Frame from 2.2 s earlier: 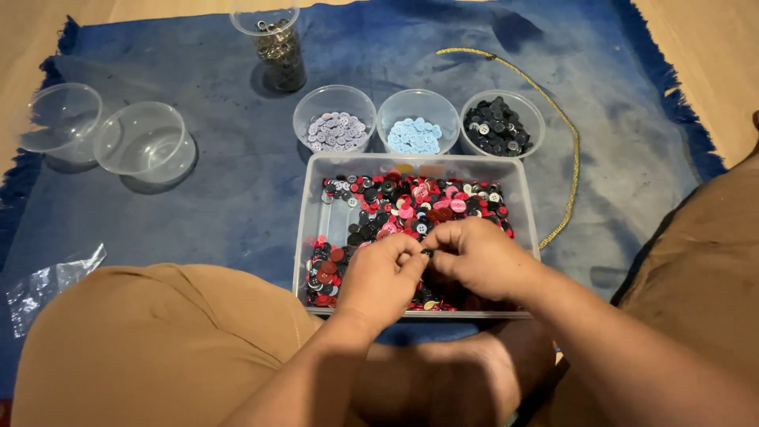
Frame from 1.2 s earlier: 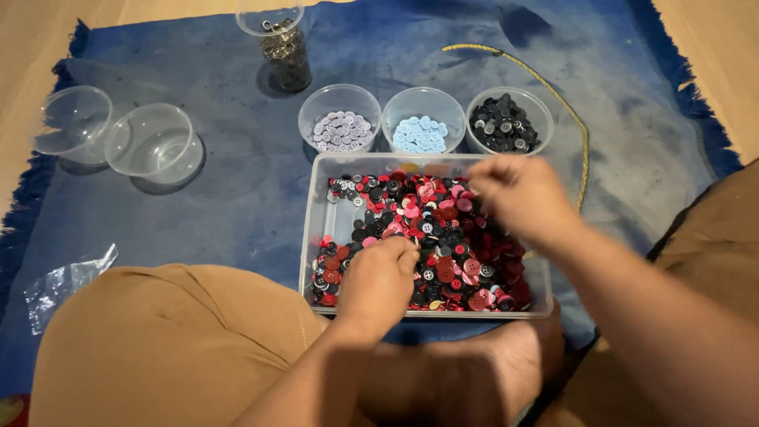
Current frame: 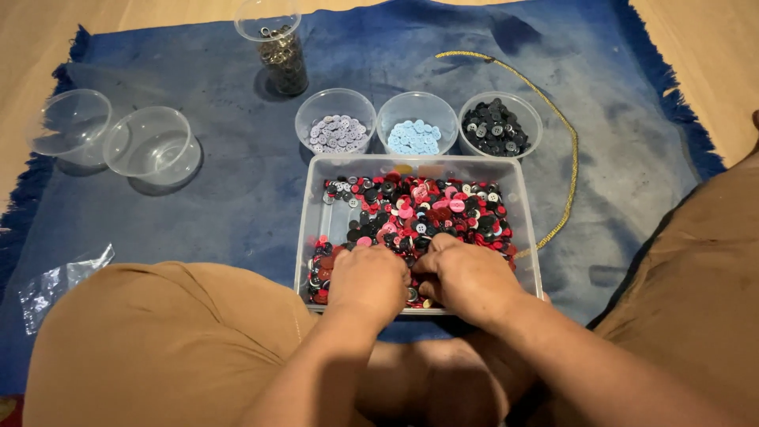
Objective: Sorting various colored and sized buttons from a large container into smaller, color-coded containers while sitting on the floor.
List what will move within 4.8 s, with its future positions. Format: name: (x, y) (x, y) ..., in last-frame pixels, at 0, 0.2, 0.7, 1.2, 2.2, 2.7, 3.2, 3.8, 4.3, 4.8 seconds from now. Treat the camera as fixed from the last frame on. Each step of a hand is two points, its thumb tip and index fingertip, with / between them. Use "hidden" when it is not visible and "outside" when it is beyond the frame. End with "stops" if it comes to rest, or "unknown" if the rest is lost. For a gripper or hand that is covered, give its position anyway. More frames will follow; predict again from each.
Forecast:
small dark button: hidden hidden hidden (413, 246) (520, 121) hidden hidden hidden hidden hidden
left hand: (399, 280)/(398, 286) (400, 276)/(398, 284) (394, 280)/(405, 278) (401, 260)/(408, 247) (419, 270)/(419, 251) (413, 274)/(424, 267) (415, 276)/(415, 279) (403, 255)/(414, 266) (397, 247)/(402, 247) (396, 248)/(403, 247)
right hand: (424, 290)/(421, 282) (432, 287)/(428, 282) (425, 281)/(431, 280) (424, 265)/(420, 266) (524, 116)/(522, 111) (485, 157)/(482, 146) (440, 286)/(432, 278) (437, 272)/(427, 270) (421, 265)/(414, 266) (420, 266)/(419, 269)

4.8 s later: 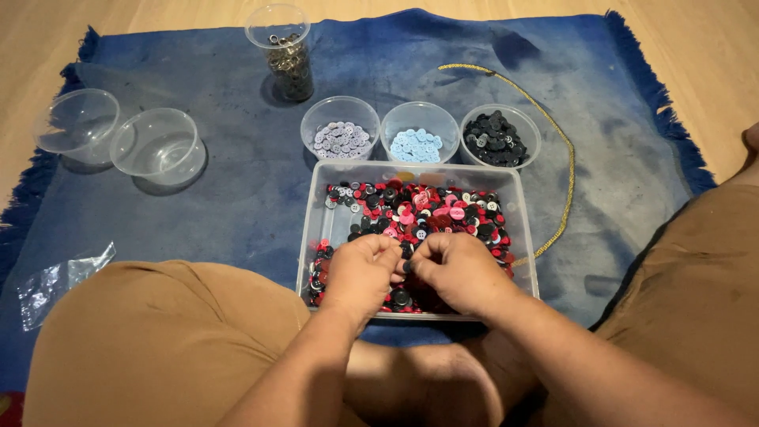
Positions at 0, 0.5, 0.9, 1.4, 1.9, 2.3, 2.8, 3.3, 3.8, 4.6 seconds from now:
round black button: (408, 267) (471, 175) (521, 103) hidden hidden hidden hidden hidden hidden hidden
left hand: (395, 251)/(402, 249) (409, 276)/(412, 282) (406, 276)/(407, 282) (408, 267)/(415, 279) (368, 270)/(376, 271) (364, 282)/(376, 279) (366, 264)/(373, 265) (369, 283)/(367, 290) (409, 266)/(413, 267) (416, 278)/(414, 282)
right hand: (419, 268)/(417, 272) (509, 161)/(502, 166) (536, 103)/(534, 104) (427, 265)/(418, 263) (441, 262)/(436, 261) (416, 284)/(402, 272) (436, 257)/(431, 264) (419, 284)/(424, 288) (425, 265)/(421, 266) (481, 220)/(479, 217)

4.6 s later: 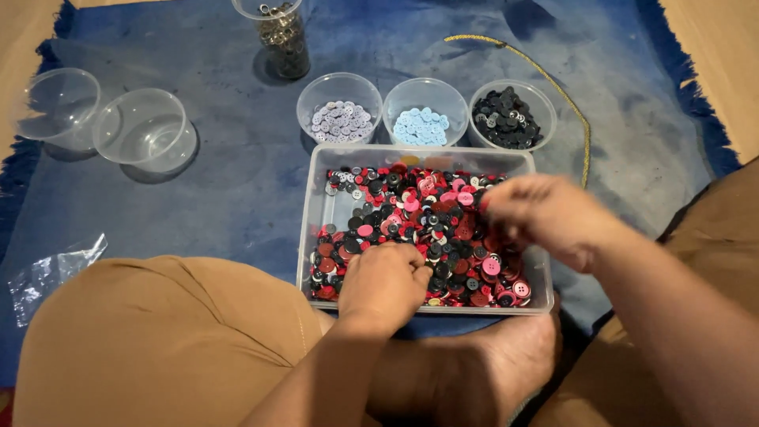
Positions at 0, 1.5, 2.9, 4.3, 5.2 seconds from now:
left hand: (423, 271)/(420, 275) (433, 273)/(438, 279) (436, 284)/(441, 278) (433, 272)/(440, 271) (415, 272)/(421, 279)
right hand: (491, 209)/(488, 206) (495, 223)/(490, 225) (464, 290)/(469, 279) (462, 273)/(447, 268) (441, 285)/(437, 277)

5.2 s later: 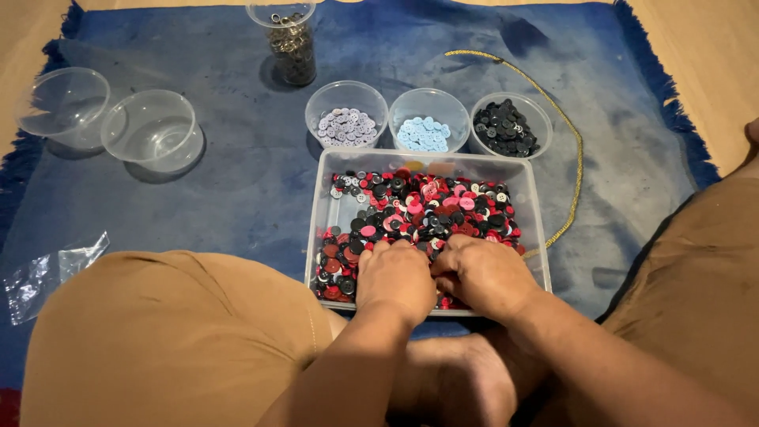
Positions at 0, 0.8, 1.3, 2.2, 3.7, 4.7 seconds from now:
left hand: (418, 272)/(422, 279) (431, 267)/(434, 276) (429, 271)/(435, 281) (426, 271)/(422, 249) (427, 245)/(429, 248) (437, 264)/(432, 271)
right hand: (442, 285)/(438, 278) (457, 271)/(442, 259) (439, 279)/(440, 275) (442, 264)/(439, 263) (453, 248)/(441, 242) (450, 260)/(438, 253)

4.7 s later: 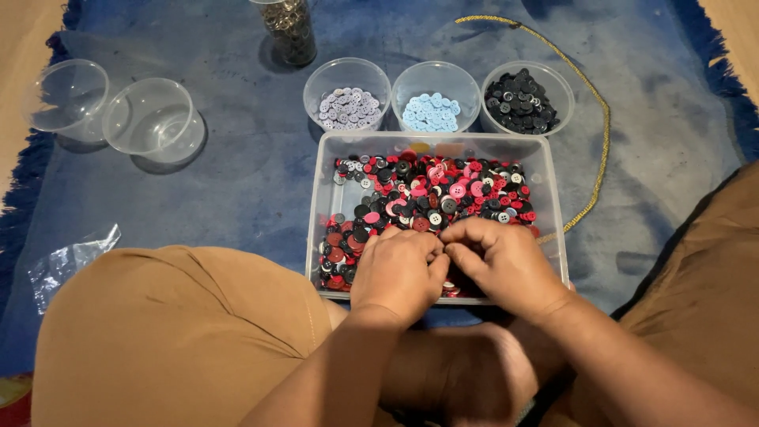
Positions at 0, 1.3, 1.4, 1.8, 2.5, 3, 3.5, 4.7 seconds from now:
left hand: (441, 257)/(437, 264) (434, 257)/(436, 241) (438, 255)/(438, 233) (435, 261)/(438, 264) (424, 267)/(421, 245) (424, 260)/(434, 250) (436, 255)/(439, 251) (422, 255)/(437, 256)
right hand: (455, 252)/(442, 245) (480, 241)/(486, 254) (457, 239)/(456, 241) (455, 247)/(456, 258) (516, 156)/(513, 160) (500, 232)/(493, 223) (461, 251)/(456, 260) (477, 240)/(467, 236)

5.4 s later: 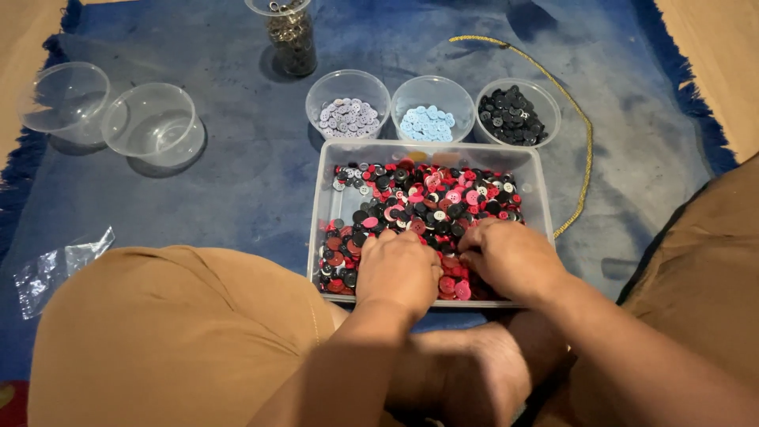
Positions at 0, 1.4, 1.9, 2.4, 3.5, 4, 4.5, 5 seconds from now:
left hand: (433, 265)/(435, 272) (428, 264)/(434, 253) (420, 253)/(429, 257) (428, 269)/(433, 265) (429, 255)/(431, 256) (418, 255)/(421, 247) (421, 259)/(428, 251) (410, 272)/(408, 267)
right hand: (467, 259)/(464, 255) (488, 184)/(483, 171) (478, 240)/(467, 236) (475, 248)/(475, 248) (456, 275)/(459, 273) (458, 253)/(453, 249) (444, 253)/(446, 254) (522, 152)/(518, 151)

